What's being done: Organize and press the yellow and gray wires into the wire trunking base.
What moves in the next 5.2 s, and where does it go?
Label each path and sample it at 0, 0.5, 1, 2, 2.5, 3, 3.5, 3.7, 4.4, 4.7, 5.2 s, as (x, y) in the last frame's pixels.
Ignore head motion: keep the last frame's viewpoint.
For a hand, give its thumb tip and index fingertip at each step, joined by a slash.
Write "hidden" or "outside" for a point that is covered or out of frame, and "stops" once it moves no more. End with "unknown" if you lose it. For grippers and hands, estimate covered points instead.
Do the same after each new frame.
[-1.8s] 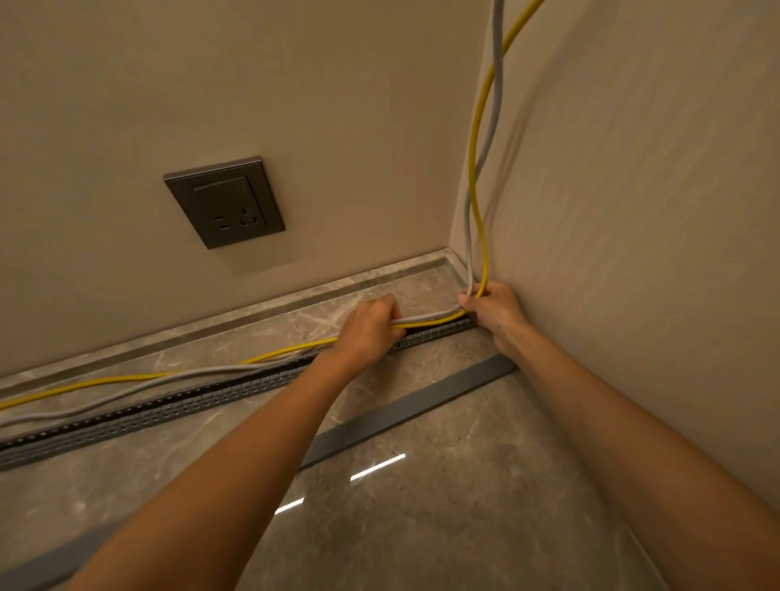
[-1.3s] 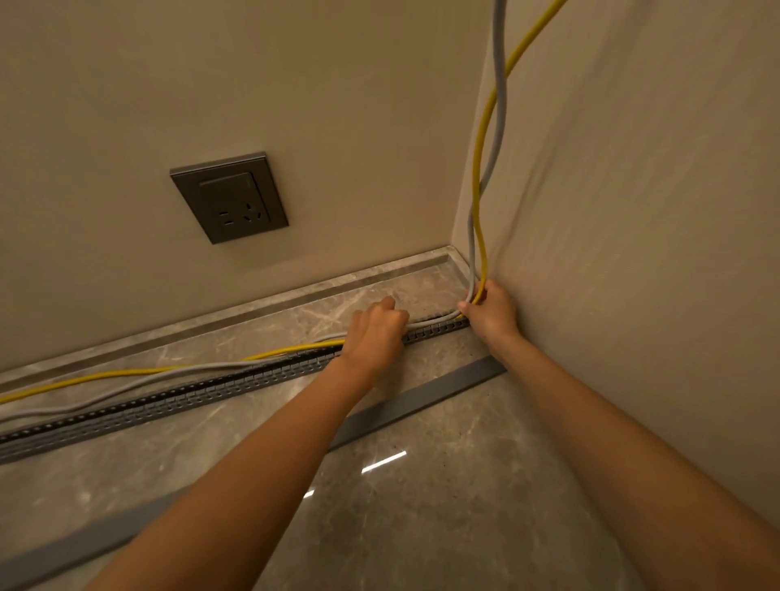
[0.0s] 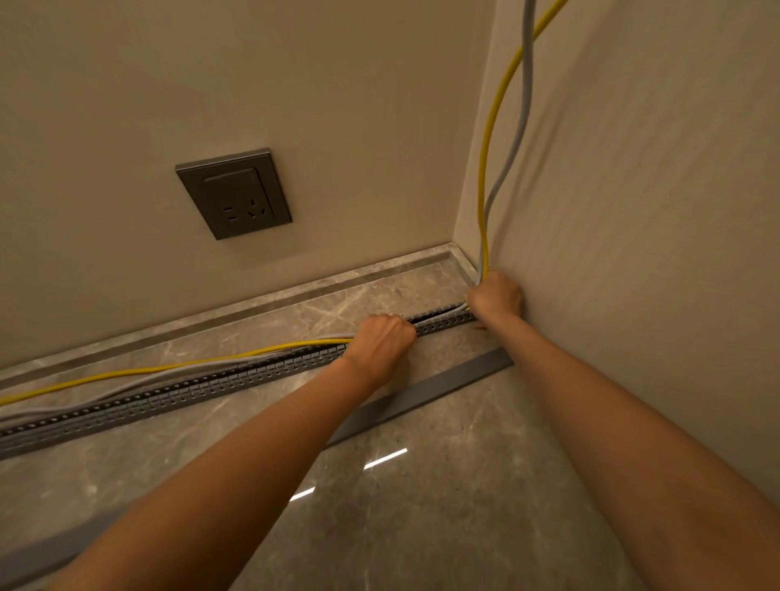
yellow wire: (347, 341) (334, 343) (304, 346) (330, 346) (212, 381) (213, 381) (199, 386) (199, 387) (198, 387) (193, 389) (97, 404)
gray wire: (439, 318) (435, 320) (410, 327) (326, 340) (330, 340) (331, 339) (336, 347) (339, 347) (272, 364) (254, 367) (218, 372)
left hand: (393, 327)/(399, 326) (384, 330)/(391, 323) (359, 334)/(367, 322) (277, 368)/(277, 361) (288, 356)/(291, 342) (305, 357)/(297, 336) (302, 354)/(306, 346) (305, 359)/(309, 351) (323, 355)/(336, 331) (314, 351)/(322, 336) (162, 381)/(183, 362)
right hand: (480, 288)/(483, 285) (478, 293)/(480, 289) (474, 299)/(493, 292) (348, 339)/(347, 332) (367, 337)/(360, 325) (357, 341)/(357, 330) (363, 342)/(360, 336) (363, 346)/(354, 334) (420, 335)/(417, 324) (393, 333)/(383, 325) (260, 375)/(237, 359)

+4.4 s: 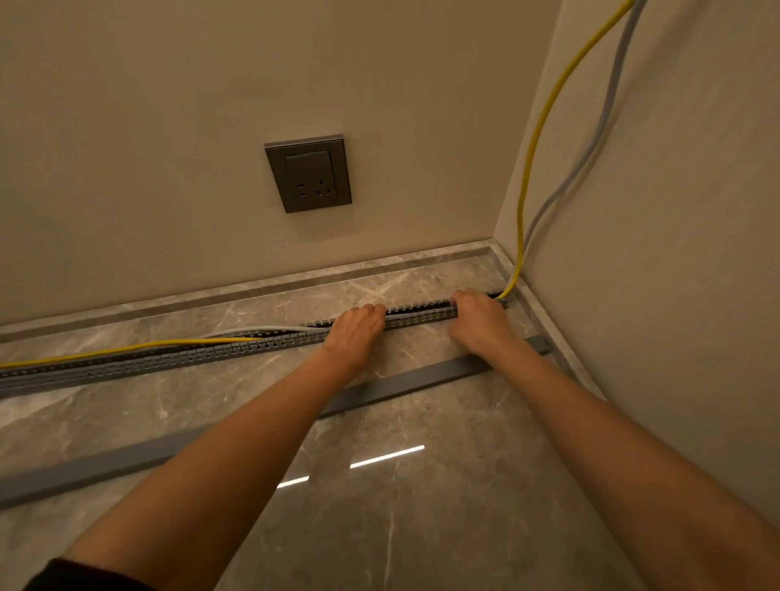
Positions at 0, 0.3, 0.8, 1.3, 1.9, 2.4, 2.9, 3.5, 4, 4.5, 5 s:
yellow wire: (256, 340) (253, 340) (174, 343) (234, 346) (124, 355) (126, 361) (153, 360) (129, 362) (125, 364) (39, 383) outside
gray wire: (319, 329) (305, 328) (273, 330) (234, 335) (230, 337) (232, 346) (265, 341) (247, 345) (249, 343) (141, 364) (126, 363)
left hand: (365, 327)/(378, 307) (359, 320)/(366, 309) (227, 332)/(243, 320) (214, 346)/(205, 338) (216, 350)/(203, 343) (209, 343)/(198, 336) (220, 346)/(222, 339) (204, 338)/(213, 340) (94, 366)/(102, 361) (118, 371)/(121, 362) (110, 370)/(89, 353)
right hand: (456, 317)/(453, 308) (431, 313)/(422, 305) (310, 336)/(290, 320) (258, 336)/(257, 324) (264, 333)/(257, 321) (265, 335)/(254, 339) (299, 336)/(300, 330) (286, 341)/(286, 336) (162, 369)/(151, 353) (165, 376)/(156, 359) (153, 365)/(146, 356)

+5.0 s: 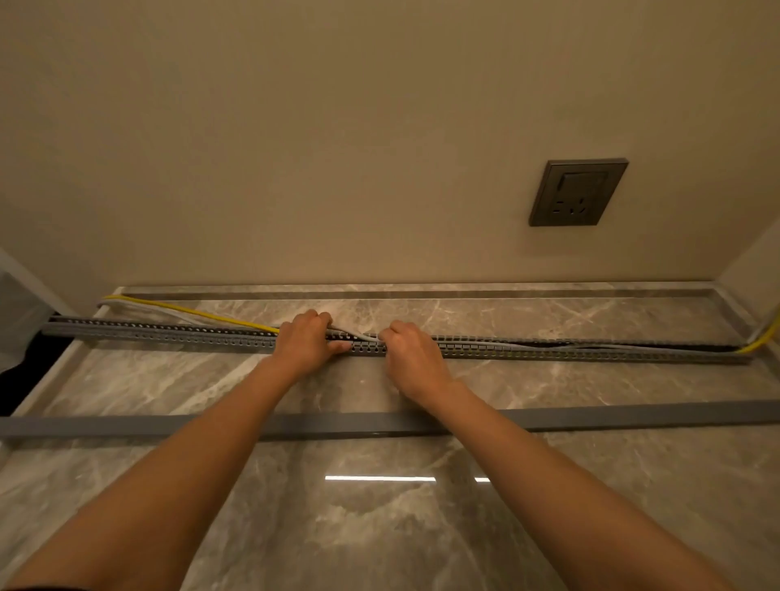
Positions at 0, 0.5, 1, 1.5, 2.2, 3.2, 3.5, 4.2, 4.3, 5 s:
yellow wire: (273, 329) (300, 337) (217, 326) (308, 346) (226, 328) (237, 334) (231, 332) (207, 331) (208, 330) (213, 326)
gray wire: (363, 338) (302, 341) (303, 331) (312, 336) (384, 341) (320, 341) (316, 341) (291, 346) (292, 345) (309, 343)
left hand: (348, 341)/(327, 322) (291, 341)/(274, 326) (285, 340)/(278, 328) (284, 351)/(280, 329) (277, 329)/(286, 324) (281, 350)/(285, 341) (280, 354)/(286, 341) (243, 352)/(252, 345) (242, 349)/(252, 344) (208, 329)/(190, 322)
right hand: (395, 345)/(382, 335) (324, 344)/(315, 331) (324, 344)/(321, 332) (331, 346)/(331, 325) (335, 344)/(333, 335) (335, 361)/(342, 344) (328, 362)/(344, 346) (314, 364)/(331, 344) (312, 357)/(331, 345) (228, 335)/(229, 325)

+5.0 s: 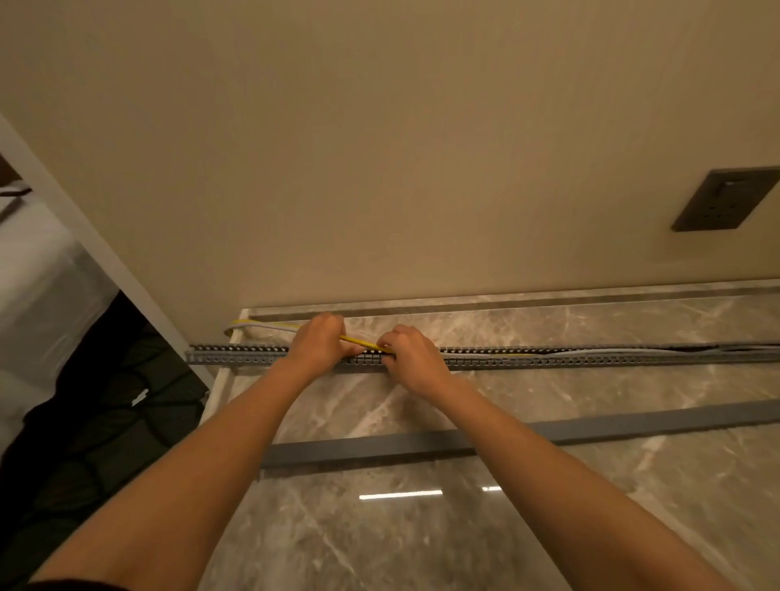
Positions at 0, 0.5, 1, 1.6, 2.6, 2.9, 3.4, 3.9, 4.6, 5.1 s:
yellow wire: (366, 344) (355, 338) (360, 339) (365, 338) (305, 330) (318, 336) (315, 332) (312, 333) (246, 326) (266, 327)
gray wire: (469, 355) (453, 344) (454, 340) (456, 342) (475, 344) (423, 343) (529, 347) (460, 344) (316, 337) (392, 342)
slotted gray trunking base: (530, 359) (527, 356) (527, 353) (521, 351) (522, 349) (531, 351) (528, 349) (528, 351) (517, 353) (494, 350)
left hand: (360, 346)/(337, 341) (334, 339)/(324, 332) (319, 360)/(315, 357) (321, 361)/(322, 357) (342, 344)/(361, 329) (362, 341)/(370, 336) (356, 338)/(369, 330) (298, 337)/(290, 324) (293, 355)/(286, 352) (222, 298)/(232, 313)
right hand: (388, 352)/(380, 341) (385, 337)/(380, 338) (391, 342)/(387, 339) (389, 355)/(385, 340) (411, 354)/(406, 334) (464, 359)/(464, 338) (466, 360)/(465, 342) (338, 344)/(327, 325) (342, 338)/(332, 339) (275, 335)/(287, 317)

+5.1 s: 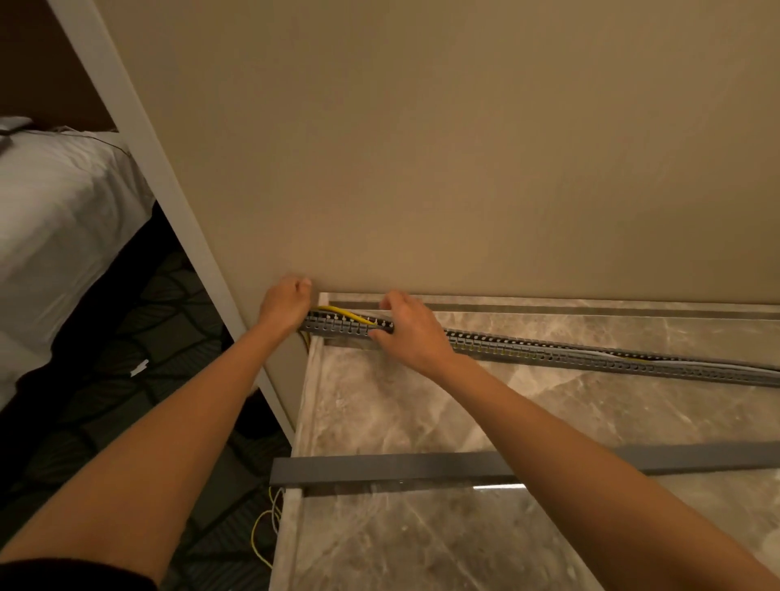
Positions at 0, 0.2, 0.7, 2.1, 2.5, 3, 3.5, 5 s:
yellow wire: (353, 316) (344, 313) (327, 316) (293, 318) (303, 316) (283, 365) (279, 320) outside
gray wire: (500, 345) (487, 347) (480, 352) (459, 342) (457, 343) (460, 341) (492, 342) (524, 338)
slotted gray trunking base: (585, 358) (571, 359) (563, 361) (551, 355) (548, 354) (547, 353) (565, 354) (573, 352)
left hand: (303, 279)/(308, 296) (310, 285)/(315, 313) (302, 283)/(292, 309) (289, 302)/(289, 311) (293, 304)/(289, 305) (289, 315)/(285, 321) (366, 327)/(361, 318) (636, 361)/(615, 352)
right hand: (372, 327)/(382, 307) (345, 326)/(347, 306) (352, 331)/(359, 333) (350, 328)/(344, 308) (352, 324)/(343, 311) (355, 322)/(345, 299) (428, 353)/(413, 326) (748, 381)/(725, 364)

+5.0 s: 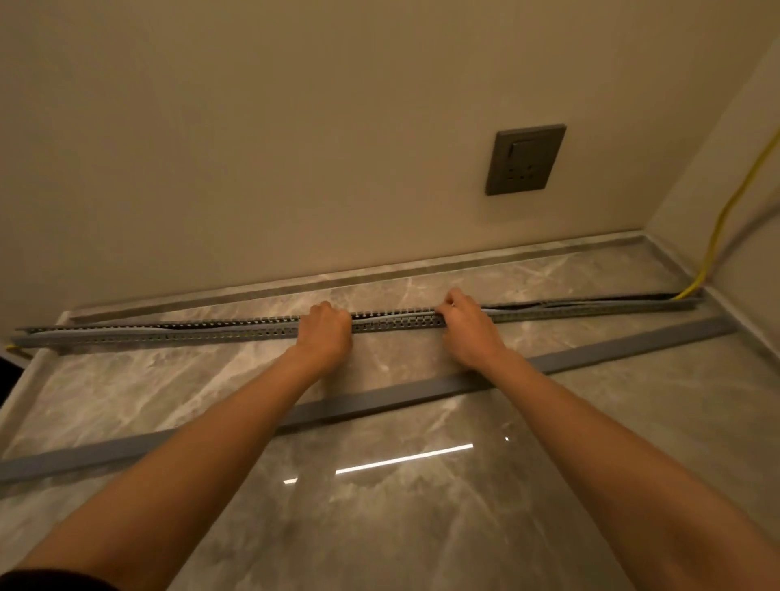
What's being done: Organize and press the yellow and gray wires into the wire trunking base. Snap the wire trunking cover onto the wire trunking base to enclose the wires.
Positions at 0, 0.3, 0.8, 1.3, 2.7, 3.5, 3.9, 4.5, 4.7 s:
yellow wire: (685, 294) (689, 293) (682, 294) (682, 294) (684, 300) (682, 303) (711, 284) stops
gray wire: (396, 316) (399, 320) (417, 312) (417, 312) (418, 320) (455, 318) (667, 285) (721, 258) (721, 258)
flat gray trunking cover: (390, 395) (390, 395) (449, 387) (511, 371) (430, 329) stops
left hand: (344, 323)/(338, 318) (355, 324)/(350, 317) (525, 361)/(504, 341) (605, 366)/(586, 340) (595, 307)/(588, 301) (589, 314)/(585, 303) (610, 306)/(607, 301) (632, 312)/(626, 294) (632, 306)/(629, 298)
right hand: (449, 323)/(441, 311) (468, 329)/(459, 311) (569, 334)/(562, 319) (676, 342)/(650, 326) (701, 298)/(688, 281) (706, 300)/(682, 277) (678, 321)/(663, 285) (675, 313)/(666, 302) (675, 311)/(666, 300)

